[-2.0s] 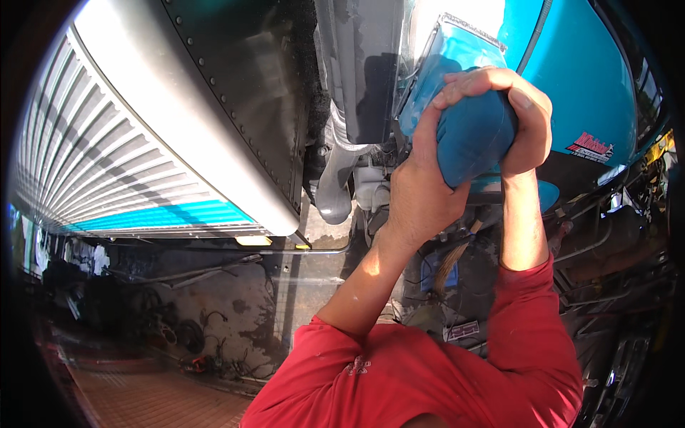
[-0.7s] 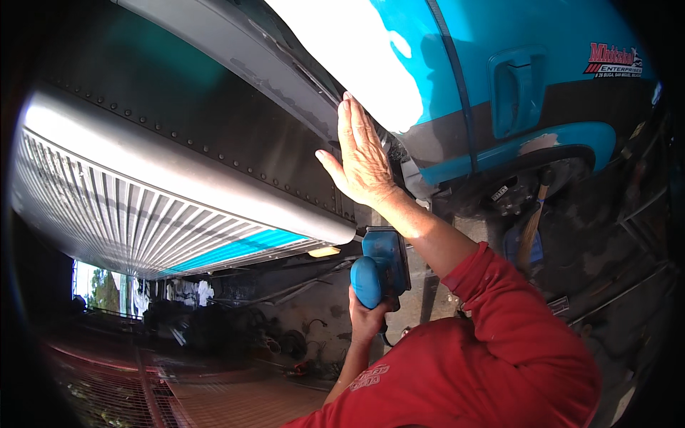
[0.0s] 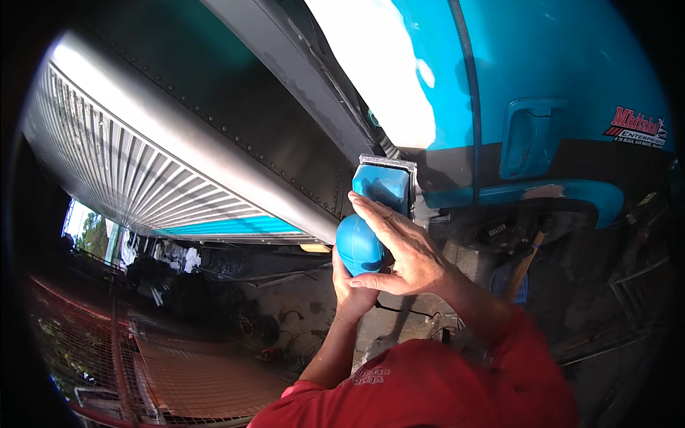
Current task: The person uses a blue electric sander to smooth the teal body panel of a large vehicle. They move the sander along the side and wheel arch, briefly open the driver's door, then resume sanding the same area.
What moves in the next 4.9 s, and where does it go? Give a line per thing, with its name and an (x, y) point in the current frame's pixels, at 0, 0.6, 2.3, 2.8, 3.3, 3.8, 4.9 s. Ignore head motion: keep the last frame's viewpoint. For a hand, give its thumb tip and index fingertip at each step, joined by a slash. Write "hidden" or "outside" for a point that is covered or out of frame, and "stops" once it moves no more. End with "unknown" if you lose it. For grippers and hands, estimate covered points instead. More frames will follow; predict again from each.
blue electric sander: (372, 219) (356, 189) (366, 106) (364, 100) (376, 107) (371, 114) (374, 144)
left hand: (383, 263)/(349, 232) (390, 250)/(359, 190) (429, 161)/(350, 102) (425, 161)/(354, 98) (430, 171)/(364, 102) (429, 167)/(354, 106) (414, 198)/(363, 132)
right hand: (355, 282)/(356, 201) (317, 228)/(308, 206) (373, 81)/(348, 73) (354, 85)/(332, 79) (376, 103)/(352, 87) (364, 107)/(353, 98) (358, 144)/(345, 138)

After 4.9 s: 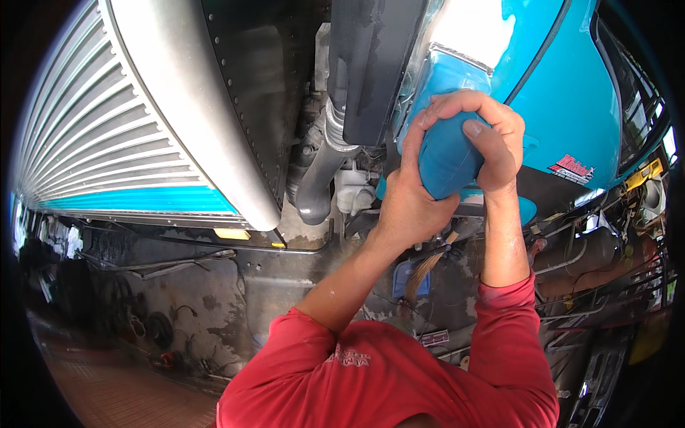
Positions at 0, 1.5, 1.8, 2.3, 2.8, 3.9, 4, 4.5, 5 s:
blue electric sander: (452, 131) (438, 154) (442, 142) (444, 150) (479, 107) (459, 106) (457, 121) (451, 129) (442, 145)
left hand: (450, 188)/(419, 111) (441, 195)/(409, 133) (446, 189)/(413, 119) (450, 190)/(414, 127) (487, 166)/(447, 83) (468, 163)/(428, 82) (463, 175)/(427, 99) (458, 180)/(421, 103) (447, 188)/(412, 118)
right hand: (469, 128)/(440, 114) (453, 161)/(434, 148) (467, 142)/(441, 130) (466, 152)/(443, 141) (538, 95)/(489, 74) (525, 91)/(471, 77) (509, 116)/(464, 99) (494, 129)/(454, 112) (470, 147)/(441, 133)

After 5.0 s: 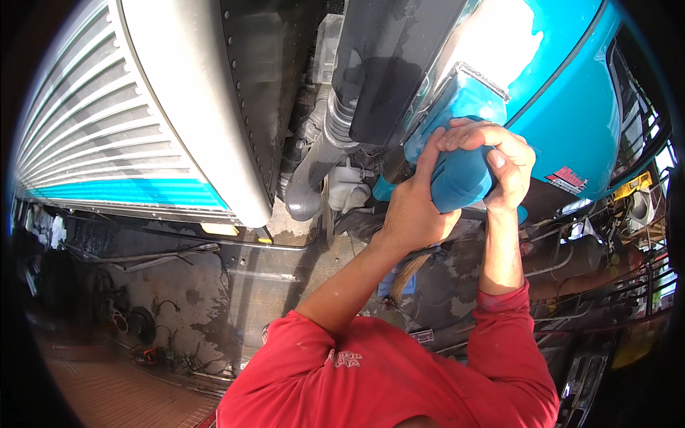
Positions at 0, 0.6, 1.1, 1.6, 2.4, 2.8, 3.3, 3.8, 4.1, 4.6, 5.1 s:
blue electric sander: (461, 152) (487, 125) (477, 143) (478, 157) (488, 119) (503, 119) (512, 110) (488, 135) (519, 112) (510, 122) (450, 170)
left hand: (458, 195)/(430, 120) (474, 186)/(448, 102) (469, 191)/(446, 113) (470, 199)/(448, 123) (482, 180)/(458, 97) (490, 178)/(462, 95) (495, 171)/(468, 82) (480, 186)/(455, 107) (495, 163)/(479, 78) (476, 177)/(448, 121) (414, 218)/(382, 174)
right hand: (494, 158)/(464, 140) (534, 130)/(490, 113) (519, 151)/(483, 131) (517, 163)/(484, 143) (543, 114)/(497, 99) (558, 126)/(513, 103) (571, 112)/(522, 87) (535, 143)/(498, 125) (568, 105)/(519, 86) (535, 170)/(540, 124) (477, 249)/(512, 190)

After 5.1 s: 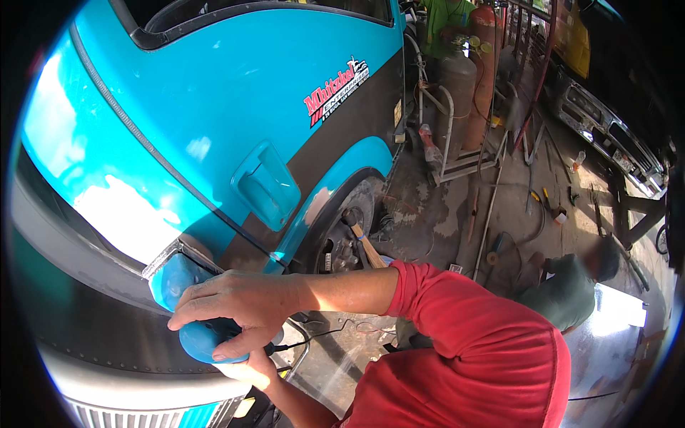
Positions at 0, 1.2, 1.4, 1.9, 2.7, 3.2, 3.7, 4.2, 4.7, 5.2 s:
blue electric sander: (196, 310) (326, 331) (324, 333) (306, 351) (320, 342) (317, 344) (323, 350) (353, 311) hidden hidden
left hand: (245, 326)/(208, 329) (343, 364)/(313, 338) (343, 368)/(309, 342) (331, 379)/(301, 360) (339, 374)/(310, 354) (336, 375)/(309, 354) (341, 379)/(309, 356) (353, 343)/(337, 311) unknown
right hand: (224, 356)/(180, 324) (419, 320)/(423, 322) (424, 317)/(427, 318) (408, 325)/(413, 323) (413, 331)/(414, 320) (412, 336)/(413, 306) (399, 345)/(404, 337) (320, 90)/(310, 72) outside outside

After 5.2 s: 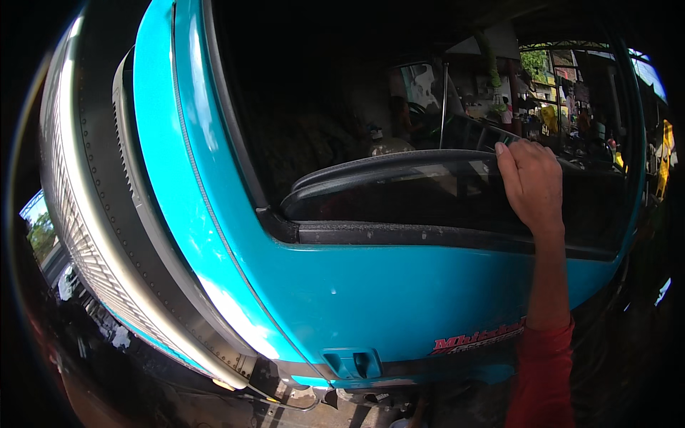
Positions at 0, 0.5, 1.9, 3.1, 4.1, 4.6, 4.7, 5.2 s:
teal truck door: (401, 273) (401, 273) (413, 270) outside outside outside outside outside
right hand: (500, 145)/(514, 165) (503, 141)/(513, 156) (349, 348)/(369, 349) outside outside outside outside outside

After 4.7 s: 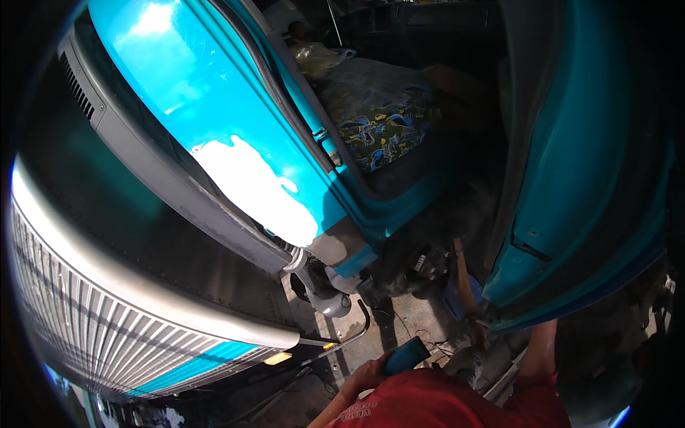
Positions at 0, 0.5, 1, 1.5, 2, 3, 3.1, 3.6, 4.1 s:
blue electric sander: (405, 356) (402, 358) (400, 360) (394, 365) (312, 321) (308, 265) (310, 264) (284, 268) (276, 263)
teal truck door: (594, 166) (562, 142) (432, 107) (388, 97) (368, 85) stops
left hand: (399, 376)/(392, 352) (398, 377)/(389, 355) (398, 381)/(388, 359) (392, 389)/(380, 366) (319, 355)/(317, 326) (326, 302)/(290, 274) (329, 301)/(288, 273) (327, 293)/(279, 268) (320, 286)/(272, 262)
right hand: (547, 259)/(539, 253) (539, 249)/(530, 244) (470, 210)/(462, 220) (387, 166)/(391, 181) (393, 255)/(381, 233) (302, 341)/(288, 275) (290, 337)/(269, 270) (279, 298)/(262, 278) (270, 291)/(254, 272)

